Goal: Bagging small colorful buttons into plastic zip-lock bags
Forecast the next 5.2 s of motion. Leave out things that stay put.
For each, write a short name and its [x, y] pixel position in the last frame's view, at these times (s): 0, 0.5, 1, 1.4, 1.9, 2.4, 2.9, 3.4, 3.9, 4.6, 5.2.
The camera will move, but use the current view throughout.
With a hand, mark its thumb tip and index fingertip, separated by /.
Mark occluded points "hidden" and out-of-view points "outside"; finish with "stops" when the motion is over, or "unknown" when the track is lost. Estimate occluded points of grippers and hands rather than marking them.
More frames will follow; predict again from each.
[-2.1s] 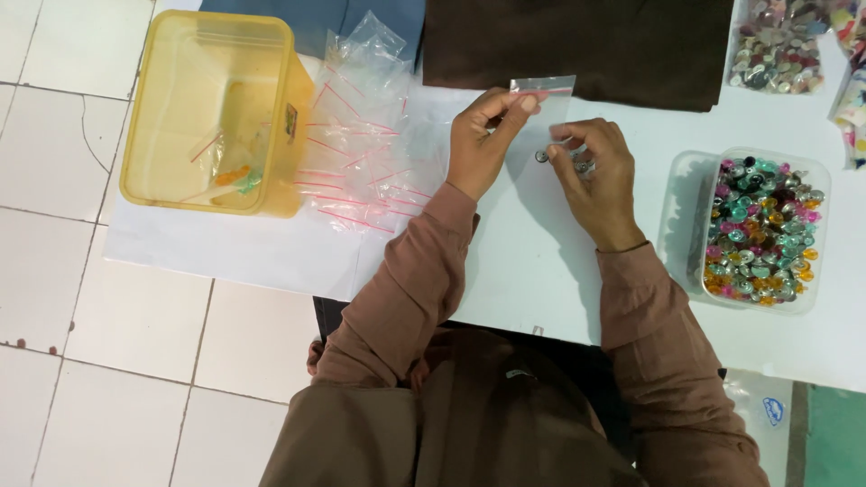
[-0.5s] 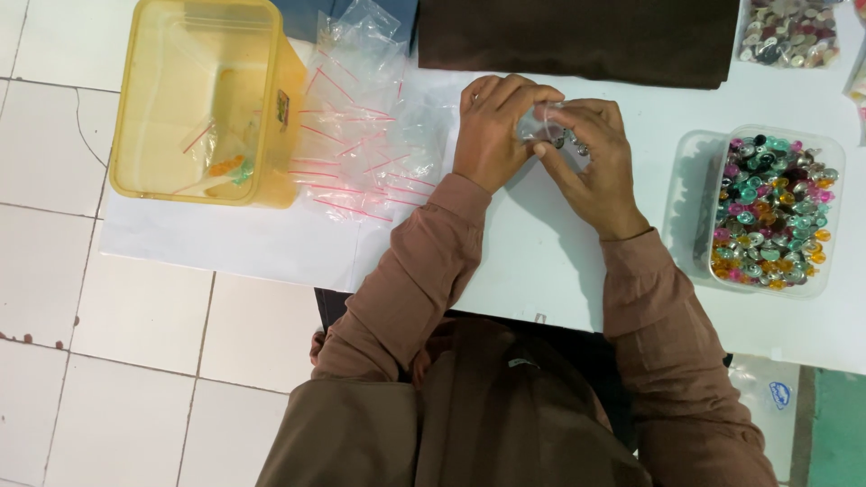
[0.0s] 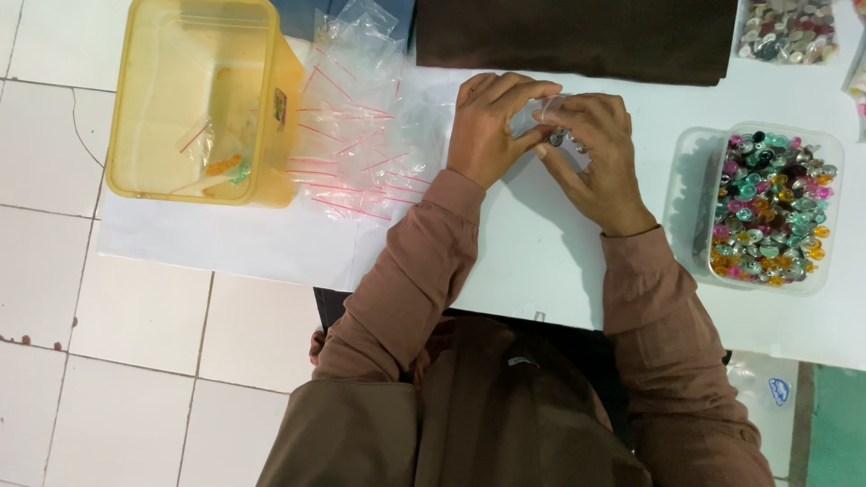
small clear zip-lock bag: [536, 118] [528, 99] [537, 106] [537, 111] [536, 114] [530, 103] [532, 102] [540, 112] stops
round silver button: [540, 145] [540, 145] [540, 145] [540, 145] [540, 145] [549, 131] [557, 116] [565, 102] hidden hidden hidden
left hand: [559, 121]/[555, 94] [554, 105]/[544, 72] [562, 116]/[553, 81] [566, 124]/[558, 88] [564, 126]/[552, 89] [555, 116]/[545, 75] [555, 117]/[545, 77] [567, 129]/[557, 87] [562, 124]/[555, 87] stops
right hand: [535, 142]/[537, 114] [559, 156]/[538, 129] [578, 134]/[568, 127] [599, 111]/[597, 101] [561, 92]/[540, 88] [550, 162]/[533, 152] [550, 156]/[539, 154] [578, 99]/[569, 98] [579, 171]/[567, 143] [581, 126]/[568, 121] [557, 96]/[540, 93]

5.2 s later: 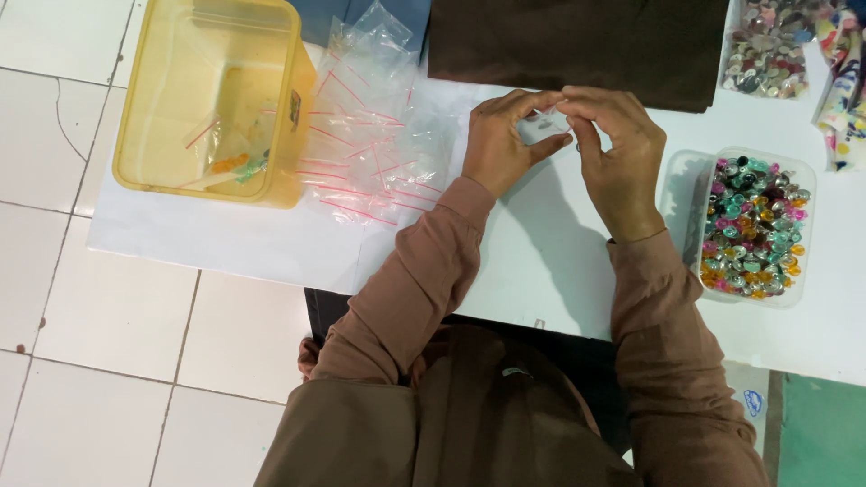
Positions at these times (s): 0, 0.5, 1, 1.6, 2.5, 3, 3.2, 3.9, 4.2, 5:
small clear zip-lock bag: [544, 126] [544, 120] [545, 124] [557, 136] [566, 136] [585, 120] [594, 104] [586, 103] [584, 100] [588, 112]
left hand: [572, 136]/[561, 99] [567, 133]/[560, 96] [571, 138]/[559, 104] [575, 131]/[570, 110] [568, 113]/[565, 126] [566, 115]/[556, 101] [588, 165]/[584, 109] [573, 134]/[570, 104] [565, 120]/[565, 107] [569, 120]/[569, 104]
right hand: [573, 108]/[558, 104] [587, 151]/[571, 147] [585, 107]/[579, 105] [582, 117]/[601, 98] [590, 115]/[588, 127] [617, 103]/[612, 119] [617, 104]/[612, 105] [592, 111]/[593, 111] [575, 121]/[582, 120] [586, 114]/[580, 120]

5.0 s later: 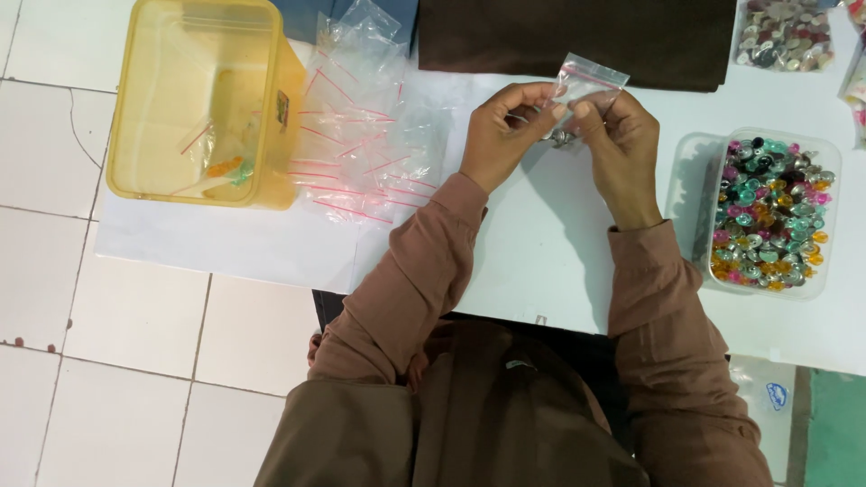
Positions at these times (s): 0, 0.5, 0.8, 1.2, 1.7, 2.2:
small clear zip-lock bag: [582, 100] [560, 123] [559, 122] [586, 97] [588, 109] [566, 128]
left hand: [561, 110]/[562, 93] [559, 104]/[560, 100] [556, 103]/[557, 109] [564, 112]/[553, 65] [562, 128]/[563, 122] [545, 146]/[546, 144]
right hand: [579, 103]/[574, 109] [575, 105]/[574, 107] [571, 106]/[571, 109] [601, 92]/[601, 93] [600, 93]/[596, 91] [582, 120]/[582, 119]

